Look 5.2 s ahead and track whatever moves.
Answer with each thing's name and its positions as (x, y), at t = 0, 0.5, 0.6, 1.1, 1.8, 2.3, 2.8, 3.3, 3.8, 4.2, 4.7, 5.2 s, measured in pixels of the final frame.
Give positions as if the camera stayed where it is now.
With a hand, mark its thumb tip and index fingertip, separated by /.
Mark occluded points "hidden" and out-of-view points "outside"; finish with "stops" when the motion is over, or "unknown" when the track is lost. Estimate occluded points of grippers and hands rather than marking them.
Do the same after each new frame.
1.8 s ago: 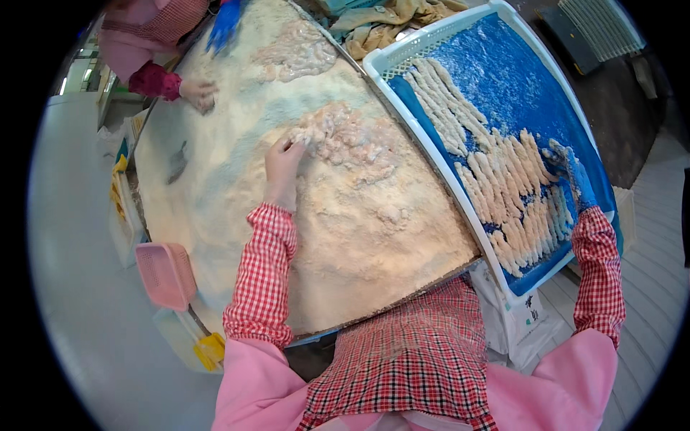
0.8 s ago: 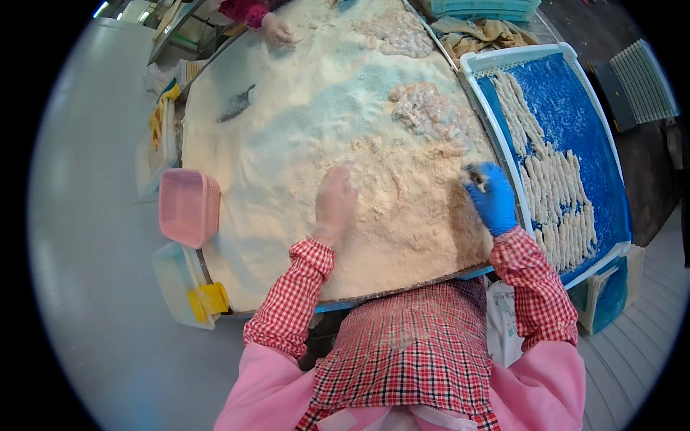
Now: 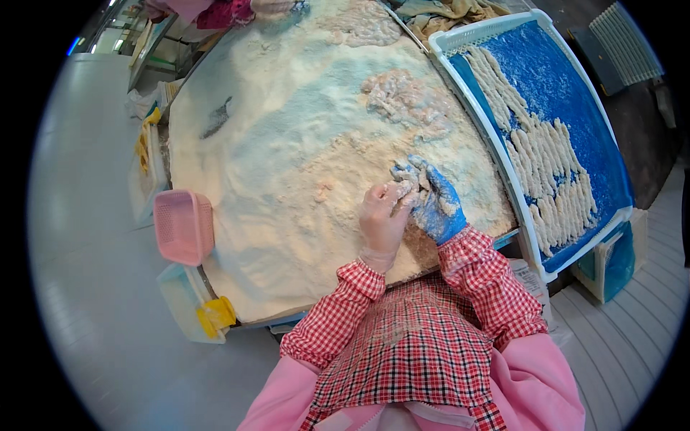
flour-coated meat strip: (405, 190) (409, 201) (421, 203) (436, 195) (409, 215) (572, 210) (600, 195) (589, 192) stops
flour-coated meat strip: hidden hidden hidden hidden hidden hidden hidden hidden hidden (368, 99) (320, 173) (357, 140)
left hand: (405, 199)/(402, 183) (417, 198)/(410, 169) (420, 202)/(416, 173) (439, 195)/(440, 170) (413, 201)/(407, 176) (389, 207)/(380, 187) (353, 213)/(354, 196) (348, 226)/(348, 213) (354, 206)/(340, 190) (369, 102)/(369, 104) (321, 179)/(313, 159) (368, 159)/(350, 115)
right hand: (433, 167)/(411, 158) (413, 186)/(398, 173) (405, 191)/(397, 176) (423, 188)/(410, 168) (426, 189)/(410, 172) (565, 174)/(557, 177) (613, 182)/(598, 181) (558, 129)/(559, 115) (570, 135)/(569, 121) (384, 201)/(380, 182) (430, 162)/(421, 130) (384, 158)/(378, 108)

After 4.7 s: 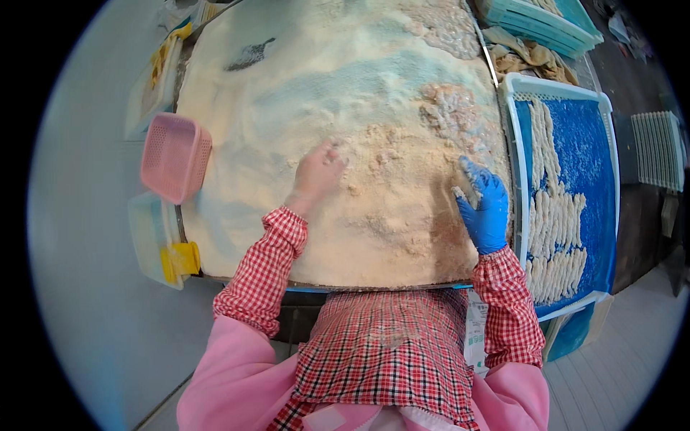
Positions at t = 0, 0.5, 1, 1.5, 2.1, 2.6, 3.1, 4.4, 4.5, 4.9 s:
flour-coated meat strip: (343, 154) (405, 143) (395, 166) (395, 171) (369, 172) (422, 206) (426, 217) (592, 220) (589, 213) (581, 214)
flour-coated meat strip: hidden hidden hidden hidden hidden hidden hidden (428, 94) (426, 97) (407, 115)
left hand: (342, 161)/(340, 138) (410, 166)/(408, 115) (386, 173)/(389, 151) (391, 178)/(394, 161) (377, 176)/(373, 165) (408, 216)/(411, 196) (441, 221)/(447, 186) (410, 114)/(401, 106) (420, 101)/(410, 97) (414, 122)/(408, 116)
right hand: (460, 189)/(468, 158) (425, 171)/(437, 120) (480, 174)/(485, 156) (455, 193)/(464, 175) (429, 185)/(428, 180) (453, 182)/(432, 167) (442, 211)/(438, 185) (605, 206)/(590, 201) (603, 201)/(587, 195) (600, 217)/(592, 211)

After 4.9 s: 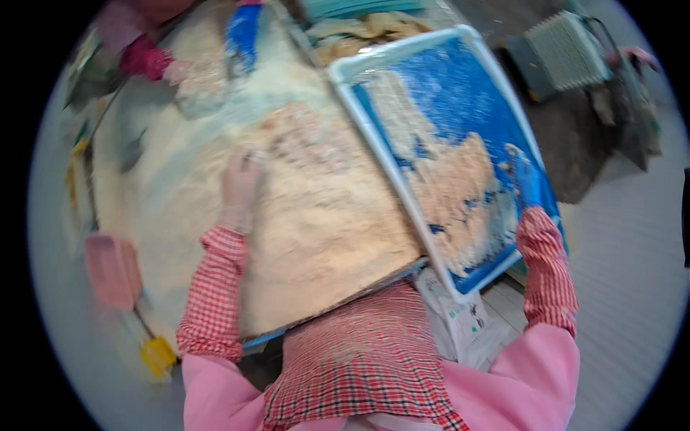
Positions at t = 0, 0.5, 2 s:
flour-coated meat strip: (256, 156) (282, 213) (324, 227)
left hand: (264, 159)/(261, 154) (284, 227)/(271, 210) (318, 228)/(311, 201)
right hand: (508, 150)/(499, 148) (298, 215)/(299, 185) (327, 217)/(312, 199)

